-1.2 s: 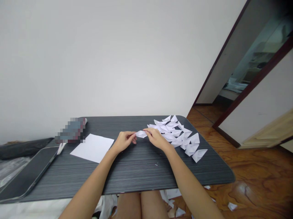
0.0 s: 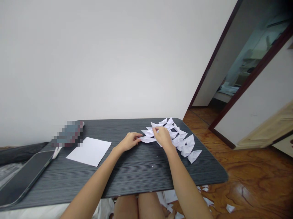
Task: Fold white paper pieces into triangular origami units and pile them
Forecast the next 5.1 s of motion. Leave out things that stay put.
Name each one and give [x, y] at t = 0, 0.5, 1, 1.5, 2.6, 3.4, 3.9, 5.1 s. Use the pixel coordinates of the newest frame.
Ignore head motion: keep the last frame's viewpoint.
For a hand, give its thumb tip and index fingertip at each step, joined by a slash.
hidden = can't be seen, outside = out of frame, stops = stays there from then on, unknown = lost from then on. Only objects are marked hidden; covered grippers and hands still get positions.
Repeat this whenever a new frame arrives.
folded white paper boat: [147, 140] [151, 146] stops
white paper sheet: [90, 151] [90, 151] [84, 152] [81, 156] [91, 123] [130, 126] [132, 121] [132, 137]
stack of white paper: [90, 152] [90, 152] [84, 155] [82, 159] [83, 153] stops
left hand: [142, 139]/[144, 137] [142, 139]/[144, 135] [108, 153]/[104, 147] [112, 150]/[108, 146] [86, 114]/[88, 120] [122, 123]/[122, 127] [132, 129]/[134, 124] [130, 127]/[132, 127]
right hand: [155, 128]/[153, 132] [158, 124]/[155, 128] [134, 147]/[131, 148] [127, 153]/[123, 151] [112, 146]/[108, 141] [139, 123]/[138, 123] [134, 127]/[135, 119] [137, 127]/[137, 129]

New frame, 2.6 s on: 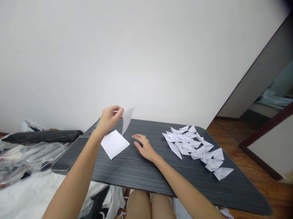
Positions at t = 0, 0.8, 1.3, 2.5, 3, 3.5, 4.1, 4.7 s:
white paper sheet: [127, 119] [154, 127] [157, 122] [157, 137] [157, 136] [158, 137] [156, 135] [150, 131]
left hand: [124, 111]/[123, 115] [146, 123]/[145, 127] [156, 130]/[157, 125] [154, 128]/[155, 127] [154, 128]/[155, 127] [154, 128]/[155, 128] [150, 125]/[150, 125] [143, 122]/[143, 122]
right hand: [136, 142]/[133, 137] [163, 125]/[160, 125] [157, 128]/[158, 121] [161, 128]/[160, 130] [160, 129]/[160, 131] [160, 129]/[160, 130] [160, 129]/[160, 133] [154, 138]/[156, 141]

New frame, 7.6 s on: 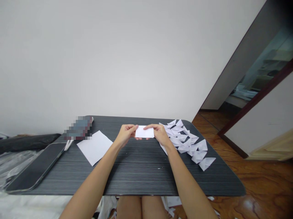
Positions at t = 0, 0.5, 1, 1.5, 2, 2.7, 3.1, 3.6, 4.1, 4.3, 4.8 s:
white paper sheet: [144, 131] [144, 131] [144, 133] [147, 141] [145, 142] [142, 135] [140, 140] [145, 136] [145, 133] [146, 133] [145, 130]
left hand: [139, 126]/[141, 131] [140, 126]/[141, 132] [140, 127]/[141, 132] [145, 133]/[145, 140] [143, 133]/[139, 141] [140, 129]/[138, 136] [143, 131]/[140, 137] [135, 126]/[136, 133] [139, 131]/[143, 122] [140, 133]/[143, 123] [139, 130]/[140, 129]
right hand: [148, 131]/[144, 129] [149, 131]/[144, 130] [149, 131]/[144, 129] [143, 133]/[143, 134] [141, 133]/[140, 134] [144, 131]/[145, 137] [140, 133]/[141, 142] [146, 130]/[147, 139] [148, 127]/[147, 136] [149, 127]/[148, 136] [148, 130]/[145, 124]

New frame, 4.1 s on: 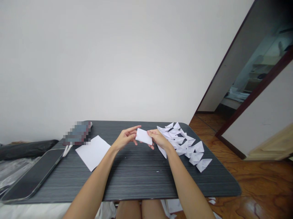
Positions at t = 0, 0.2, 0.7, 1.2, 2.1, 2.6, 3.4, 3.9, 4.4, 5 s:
left hand: [138, 135]/[141, 126] [139, 137]/[142, 127] [138, 133]/[138, 133] [139, 134]/[139, 132] [141, 135]/[142, 134] [143, 134]/[143, 136] [140, 138]/[145, 136] [142, 137]/[139, 144] [140, 133]/[141, 136] [141, 135]/[142, 135]
right hand: [146, 131]/[146, 139] [147, 131]/[146, 139] [146, 133]/[144, 127] [146, 130]/[148, 131] [147, 130]/[149, 131] [145, 131]/[148, 130] [147, 133]/[145, 134] [144, 136]/[145, 140] [146, 136]/[140, 134] [149, 135]/[142, 135]

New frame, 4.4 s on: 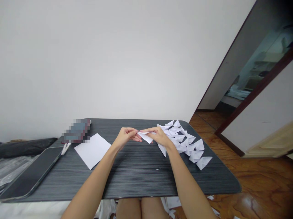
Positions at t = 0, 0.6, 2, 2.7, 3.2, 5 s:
white paper sheet: [146, 137] [147, 137] [147, 132] [141, 134] [141, 141] [138, 145]
left hand: [139, 131]/[140, 134] [141, 133]/[142, 132] [136, 127]/[140, 127] [137, 129]/[138, 127] [140, 134]/[140, 133] [135, 148]/[137, 148]
right hand: [145, 134]/[140, 132] [148, 133]/[142, 133] [146, 128]/[145, 131] [141, 132]/[140, 129] [139, 136]/[139, 134] [142, 147]/[139, 146]

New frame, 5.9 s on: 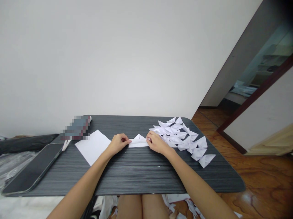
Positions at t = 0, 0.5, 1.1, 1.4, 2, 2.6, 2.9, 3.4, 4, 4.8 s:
left hand: [131, 141]/[129, 143] [130, 141]/[132, 141] [135, 144]/[137, 147] [138, 140]/[136, 143] [134, 141]/[135, 136] [133, 136]/[133, 138] [134, 142]/[133, 145] [132, 140]/[133, 141] [131, 142]/[137, 143] [131, 142]/[132, 146]
right hand: [148, 140]/[146, 142] [147, 139]/[146, 140] [147, 145]/[143, 144] [144, 145]/[141, 142] [142, 141]/[143, 137] [147, 136]/[146, 138] [146, 141]/[145, 144] [147, 139]/[143, 139] [149, 140]/[145, 142] [142, 144]/[142, 144]

